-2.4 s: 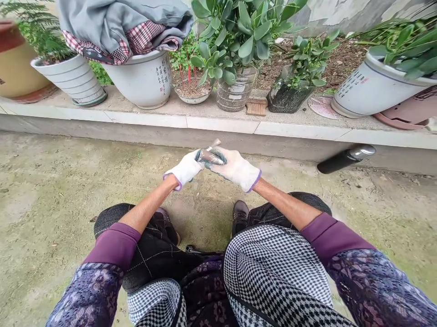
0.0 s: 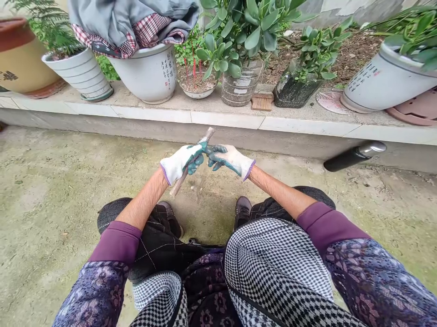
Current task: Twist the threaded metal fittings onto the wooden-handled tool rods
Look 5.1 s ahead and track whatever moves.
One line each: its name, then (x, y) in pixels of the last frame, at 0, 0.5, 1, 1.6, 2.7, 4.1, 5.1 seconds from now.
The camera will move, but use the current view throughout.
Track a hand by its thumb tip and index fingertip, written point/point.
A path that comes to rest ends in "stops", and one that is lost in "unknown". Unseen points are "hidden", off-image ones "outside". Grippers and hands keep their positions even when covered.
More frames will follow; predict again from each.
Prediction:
wooden rod with silvery wound band: (193, 160) (208, 171) (206, 168) (199, 158) (198, 146) (221, 136) (220, 142)
plain wooden rod: hidden hidden hidden hidden hidden (210, 179) (194, 196)
left hand: (209, 145)/(204, 155) (216, 181)/(217, 173) (211, 175)/(213, 171) (215, 163)/(215, 156) (203, 154)/(202, 145) (211, 133)/(212, 131) (207, 172)/(210, 171)
right hand: (208, 157)/(210, 155) (224, 158)/(222, 160) (219, 169)/(220, 173) (223, 148)/(219, 151) (212, 165)/(212, 168) (212, 148)/(218, 149) unknown

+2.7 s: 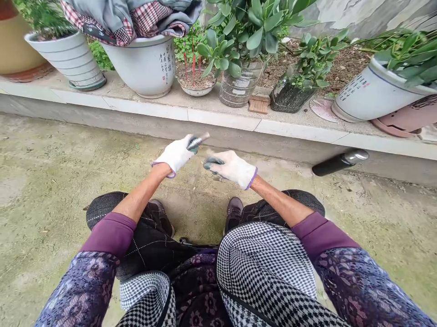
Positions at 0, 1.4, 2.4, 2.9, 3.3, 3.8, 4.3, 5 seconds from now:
wooden rod with silvery wound band: (193, 144) (218, 135) (217, 141) (216, 144) (216, 156) (216, 170) (230, 149) (227, 162)
plain wooden rod: hidden (204, 179) (187, 195) (191, 196) (185, 195) (195, 195) (194, 192) (195, 188)
left hand: (199, 153)/(198, 144) (207, 132)/(209, 130) (201, 171)/(205, 171) (209, 164)/(213, 164) (206, 177)/(210, 176) (206, 167)/(211, 167) (211, 171)/(217, 170) (210, 173)/(214, 173)
right hand: (208, 164)/(207, 168) (209, 147)/(214, 149) unknown

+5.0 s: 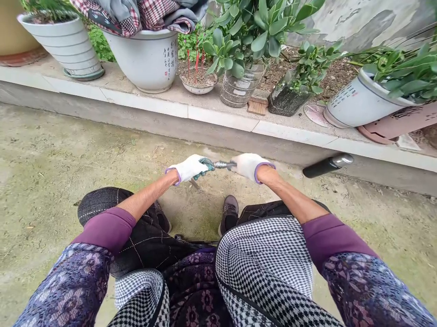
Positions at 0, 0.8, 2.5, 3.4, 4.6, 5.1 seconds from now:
wooden rod with silvery wound band: (227, 159) (223, 172) hidden (220, 175) (226, 166) (239, 139)
plain wooden rod: (195, 183) (195, 184) (198, 183) (202, 179) hidden (217, 181)

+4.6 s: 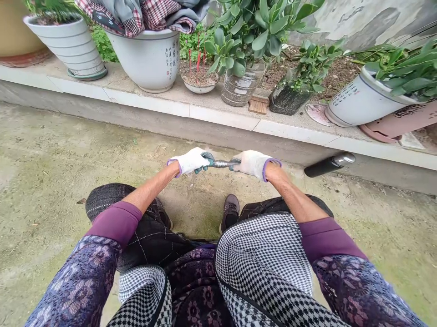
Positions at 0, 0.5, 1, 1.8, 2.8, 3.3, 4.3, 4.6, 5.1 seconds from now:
wooden rod with silvery wound band: (227, 163) (239, 136) (226, 165) (234, 139) (226, 161) (227, 147) (269, 116) (271, 115) (285, 112)
plain wooden rod: hidden (217, 179) (193, 179) hidden hidden (210, 165) (186, 168) (182, 165) (178, 160)
left hand: (210, 166)/(214, 166) (213, 160)/(218, 160) (207, 165)/(211, 165) (212, 165)/(218, 165) (208, 168)/(212, 166) (209, 160)/(213, 160) (207, 148)/(207, 146) (195, 131)/(200, 136) (179, 121)/(181, 124)
right hand: (233, 169)/(233, 170) (237, 142)/(235, 143) (231, 170)/(233, 170) (231, 145)/(234, 147) (230, 167)/(231, 167) (227, 154)/(228, 153) (264, 115)/(259, 118) (269, 114)/(262, 117) (282, 110)/(275, 113)

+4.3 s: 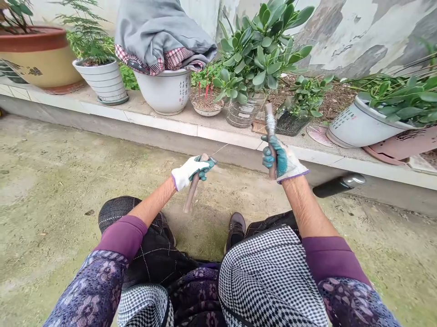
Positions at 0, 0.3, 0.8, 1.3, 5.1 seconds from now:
wooden rod with silvery wound band: (271, 138) (273, 138) (286, 135) (267, 140) (230, 175)
plain wooden rod: (195, 183) (191, 180) (187, 175) (197, 185) (197, 198)
left hand: (215, 165)/(215, 163) (204, 150)/(208, 154) (190, 140)/(192, 143) (192, 159)/(189, 152) (216, 180)/(218, 180)
right hand: (267, 138)/(262, 140) (271, 137)/(265, 139) (283, 134)/(276, 136) (266, 144)/(260, 145) (232, 181)/(235, 181)

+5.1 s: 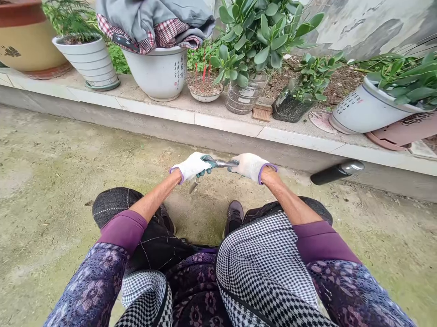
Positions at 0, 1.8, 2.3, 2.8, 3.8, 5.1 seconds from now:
plain wooden rod: (194, 187) (191, 181) (208, 189) (194, 180) hidden (194, 178)

